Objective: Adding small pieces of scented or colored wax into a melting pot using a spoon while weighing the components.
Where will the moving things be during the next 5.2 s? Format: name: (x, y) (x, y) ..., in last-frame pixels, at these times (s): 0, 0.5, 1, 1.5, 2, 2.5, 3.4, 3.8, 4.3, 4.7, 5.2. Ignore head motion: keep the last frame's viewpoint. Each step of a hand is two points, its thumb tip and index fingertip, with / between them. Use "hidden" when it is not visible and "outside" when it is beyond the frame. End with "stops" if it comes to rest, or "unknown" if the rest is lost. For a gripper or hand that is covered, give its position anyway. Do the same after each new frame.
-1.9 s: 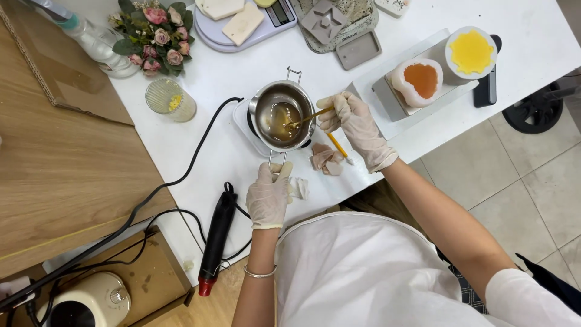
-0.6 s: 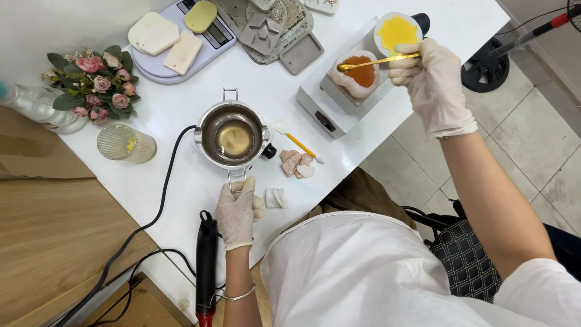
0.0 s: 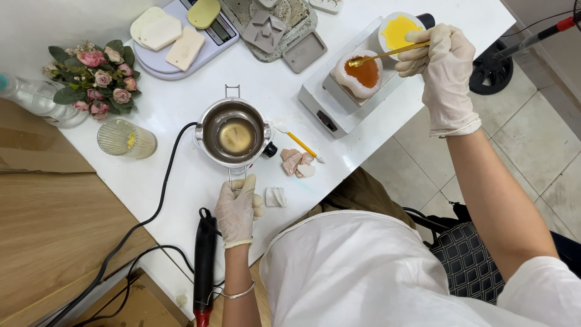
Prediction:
long gold spoon: (390, 53) (370, 62) (272, 118) (270, 125) (273, 124) (301, 98) (397, 55) (375, 62) (283, 106) (262, 122) (264, 125)
right hand: (444, 23)/(419, 38) (386, 74)/(388, 60) (295, 93)/(284, 104) (290, 99)/(279, 113) (299, 97)/(286, 110) (339, 69)/(319, 84) (453, 27)/(427, 41) (392, 80)/(392, 70) (313, 81)/(301, 90) (276, 94)/(269, 108) (282, 94)/(273, 109)

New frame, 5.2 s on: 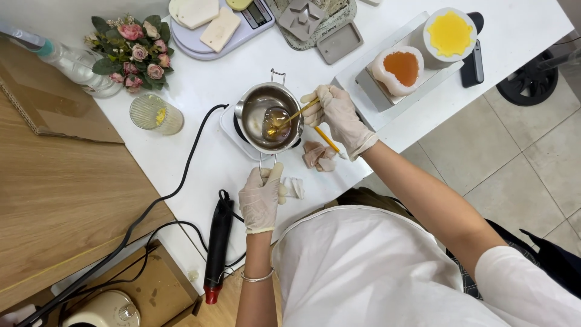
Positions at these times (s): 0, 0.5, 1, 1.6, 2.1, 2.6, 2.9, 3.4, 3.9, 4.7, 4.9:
long gold spoon: (297, 114) (315, 97) (396, 63) (450, 60) (457, 66) (443, 76) (332, 98) (297, 116) (293, 115) (400, 61) (429, 59)
right hand: (320, 86)/(308, 100) (349, 67)/(332, 81) (443, 47)/(419, 50) (514, 41)/(482, 49) (488, 78)/(484, 67) (481, 100)/(471, 81) (373, 81)/(352, 85) (317, 90)/(306, 102) (323, 87)/(307, 102) (450, 43)/(426, 48) (482, 43)/(460, 46)

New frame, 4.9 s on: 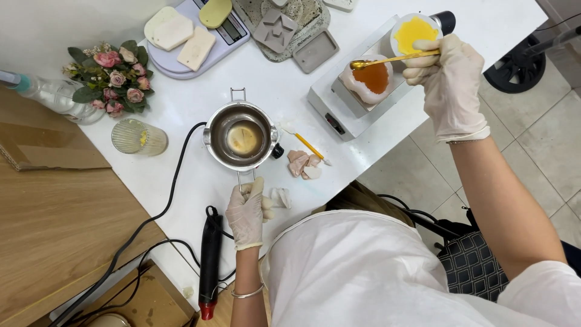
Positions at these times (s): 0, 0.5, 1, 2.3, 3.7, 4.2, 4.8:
long gold spoon: (397, 58) (404, 60) (387, 76) (281, 119) (407, 60) (356, 79) (282, 128)
right hand: (446, 38)/(425, 43) (458, 41)/(432, 54) (409, 91)/(408, 80) (312, 92)/(296, 105) (472, 30)/(440, 48) (419, 41)/(385, 63) (304, 108)/(292, 118)

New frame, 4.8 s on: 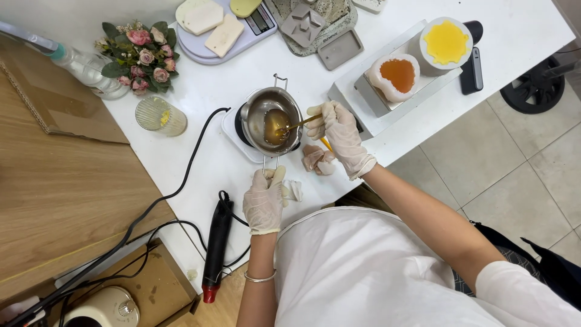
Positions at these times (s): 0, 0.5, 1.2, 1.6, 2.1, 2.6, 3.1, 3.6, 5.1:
long gold spoon: (303, 122) (303, 121) (383, 79) (430, 70) (441, 67) (448, 66) (307, 112) (299, 123) (432, 70)
right hand: (327, 103)/(314, 113) (338, 101)/(319, 111) (433, 63)/(410, 68) (484, 63)/(458, 64) (489, 61)/(468, 63) (516, 48)/(497, 72) (335, 90)/(319, 102) (328, 102)/(312, 114) (483, 62)/(464, 64)

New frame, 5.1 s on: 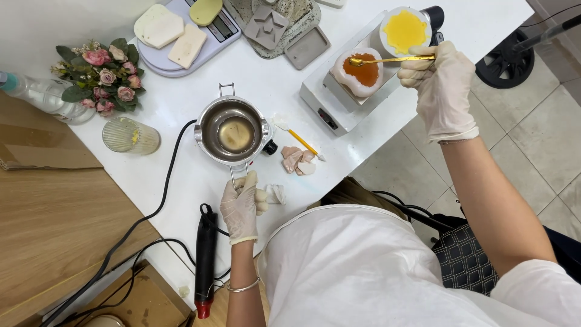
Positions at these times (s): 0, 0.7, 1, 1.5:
long gold spoon: (392, 60) (400, 54) (402, 52) (279, 109)
right hand: (439, 48)/(421, 51) (456, 36)/(435, 46) (470, 26)/(460, 59) (307, 81)/(297, 94)

